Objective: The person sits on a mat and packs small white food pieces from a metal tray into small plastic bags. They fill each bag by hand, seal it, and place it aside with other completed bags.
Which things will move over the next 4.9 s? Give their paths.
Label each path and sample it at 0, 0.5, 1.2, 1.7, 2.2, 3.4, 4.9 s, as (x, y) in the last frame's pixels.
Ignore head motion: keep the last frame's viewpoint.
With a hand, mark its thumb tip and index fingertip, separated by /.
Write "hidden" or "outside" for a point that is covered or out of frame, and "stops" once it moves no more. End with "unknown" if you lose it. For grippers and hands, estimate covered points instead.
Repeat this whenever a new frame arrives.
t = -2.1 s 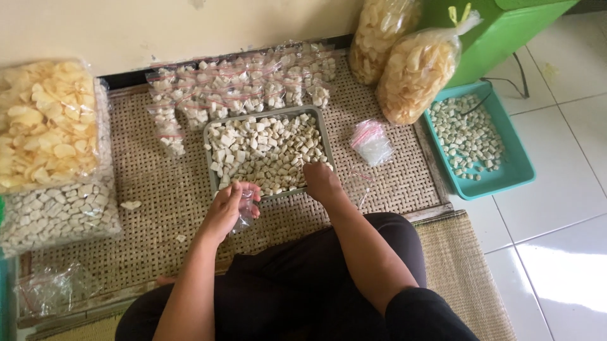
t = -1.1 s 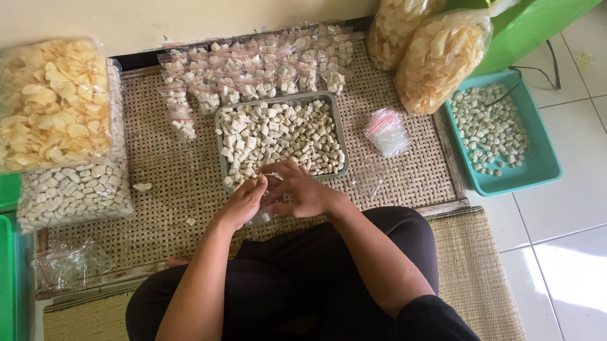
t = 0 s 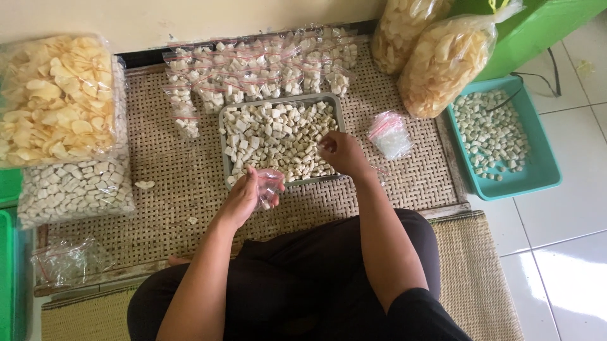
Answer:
small clear zip bag with red strip: (268, 189) (269, 194) (274, 190) (270, 184) (250, 175) (262, 181) (272, 184)
left hand: (246, 162)/(284, 178) (257, 166)/(285, 194) (289, 187)/(293, 190) (279, 183)/(284, 179) (221, 156)/(261, 156) (250, 154)/(277, 180) (280, 184)/(276, 189)
right hand: (321, 153)/(318, 146) (270, 189)/(267, 183) (275, 176)/(273, 177) (302, 147)/(302, 142) (312, 165)/(307, 162) (259, 182)/(264, 174) (270, 176)/(270, 171)

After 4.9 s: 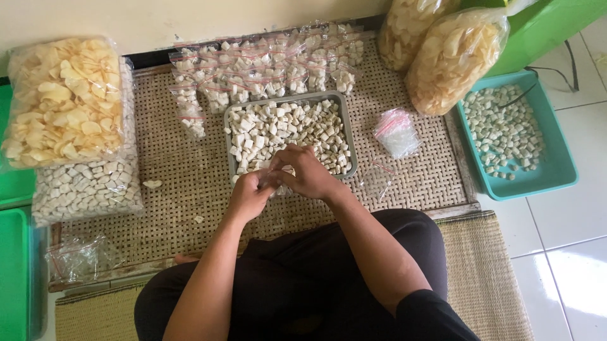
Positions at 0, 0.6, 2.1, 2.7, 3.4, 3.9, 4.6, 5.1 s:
small clear zip bag with red strip: (276, 184) (270, 183) (264, 194) (277, 192) (248, 173) (264, 179) (270, 183) (263, 173)
left hand: (284, 184)/(280, 189) (280, 186)/(291, 179) (252, 161)/(291, 178) (292, 190)/(291, 186) (248, 157)/(250, 155) (249, 155)/(280, 170) (288, 174)/(287, 179) (270, 170)/(279, 164)
right hand: (273, 175)/(274, 171) (295, 150)/(290, 146) (265, 189)/(262, 186) (278, 178)/(280, 174) (304, 165)/(299, 159) (266, 160)/(265, 152) (267, 175)/(265, 170) (305, 141)/(300, 140)

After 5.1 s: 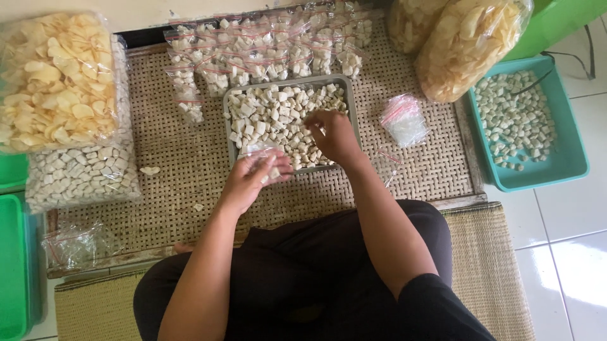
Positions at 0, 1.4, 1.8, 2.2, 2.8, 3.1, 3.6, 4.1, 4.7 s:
small clear zip bag with red strip: (267, 163) (269, 172) (268, 165) (268, 162) (271, 169) (277, 169) (277, 168) (269, 168) (270, 170)
left hand: (274, 159)/(282, 153) (250, 145)/(287, 159) (286, 162)/(288, 162) (282, 166)/(276, 173) (261, 147)/(274, 178) (266, 150)/(277, 157) (266, 154)/(269, 181) (262, 154)/(277, 172) (259, 150)/(269, 170)
right hand: (310, 129)/(304, 128) (262, 170)/(262, 159) (273, 156)/(273, 150) (274, 152)/(270, 148) (276, 153)/(269, 149) (272, 154)/(267, 153) (272, 155)/(273, 151) (271, 169)/(276, 164) (274, 170)/(277, 168)

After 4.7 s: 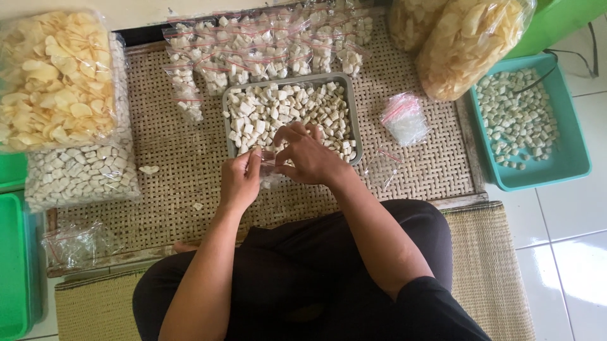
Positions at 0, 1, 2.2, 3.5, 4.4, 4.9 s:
small clear zip bag with red strip: (268, 170) (252, 162) (261, 172) (248, 165) (257, 173) (257, 177)
left hand: (258, 151)/(267, 171) (220, 145)/(261, 143) (242, 146)/(277, 157) (212, 146)/(261, 144) (234, 148)/(272, 152) (223, 148)/(263, 148)
right hand: (273, 171)/(275, 168) (298, 161)/(296, 152) (256, 171)/(252, 163) (298, 158)/(295, 159) (256, 171)/(244, 147) (248, 177)/(244, 164)

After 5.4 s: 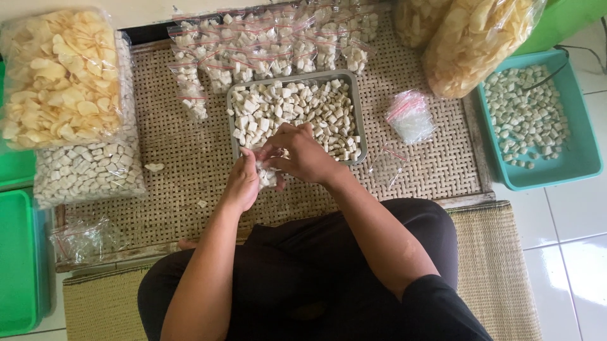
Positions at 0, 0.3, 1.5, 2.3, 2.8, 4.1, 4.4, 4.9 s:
small clear zip bag with red strip: (267, 173) (266, 175) (250, 160) (264, 167) stops
left hand: (241, 141)/(285, 148) (254, 142)/(284, 155) (208, 144)/(263, 140) (240, 141)/(281, 161) (283, 163)/(281, 165) (240, 141)/(278, 154) (245, 139)/(282, 162) (287, 151)/(291, 168)
right hand: (264, 168)/(264, 161) (262, 163)/(256, 167) (315, 150)/(308, 147) (270, 151)/(266, 156) (273, 158)/(270, 160) (284, 139)/(274, 135) (266, 167)/(261, 162) (274, 160)/(268, 162)

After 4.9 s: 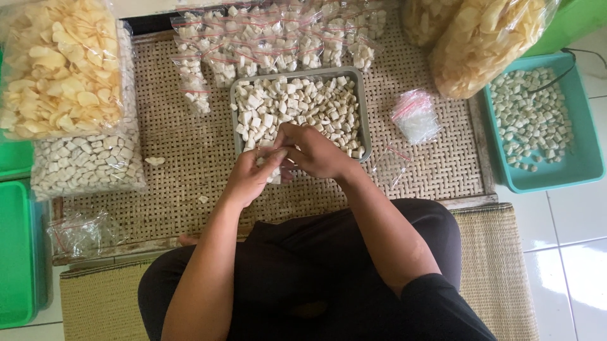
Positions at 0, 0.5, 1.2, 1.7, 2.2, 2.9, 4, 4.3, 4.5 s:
left hand: (295, 148)/(297, 165) (273, 152)/(280, 155) (241, 138)/(282, 140) (243, 138)/(282, 145) (243, 136)/(278, 151) (247, 133)/(285, 149) (272, 148)/(279, 161) (264, 136)/(286, 150) (242, 135)/(282, 149)
right hand: (280, 157)/(274, 158) (313, 135)/(306, 134) (305, 145)/(301, 141) (290, 134)/(291, 133) (260, 150)/(258, 148) (259, 153)/(259, 151) (274, 153)/(271, 141) (275, 148)/(274, 134) (275, 141)/(270, 128)

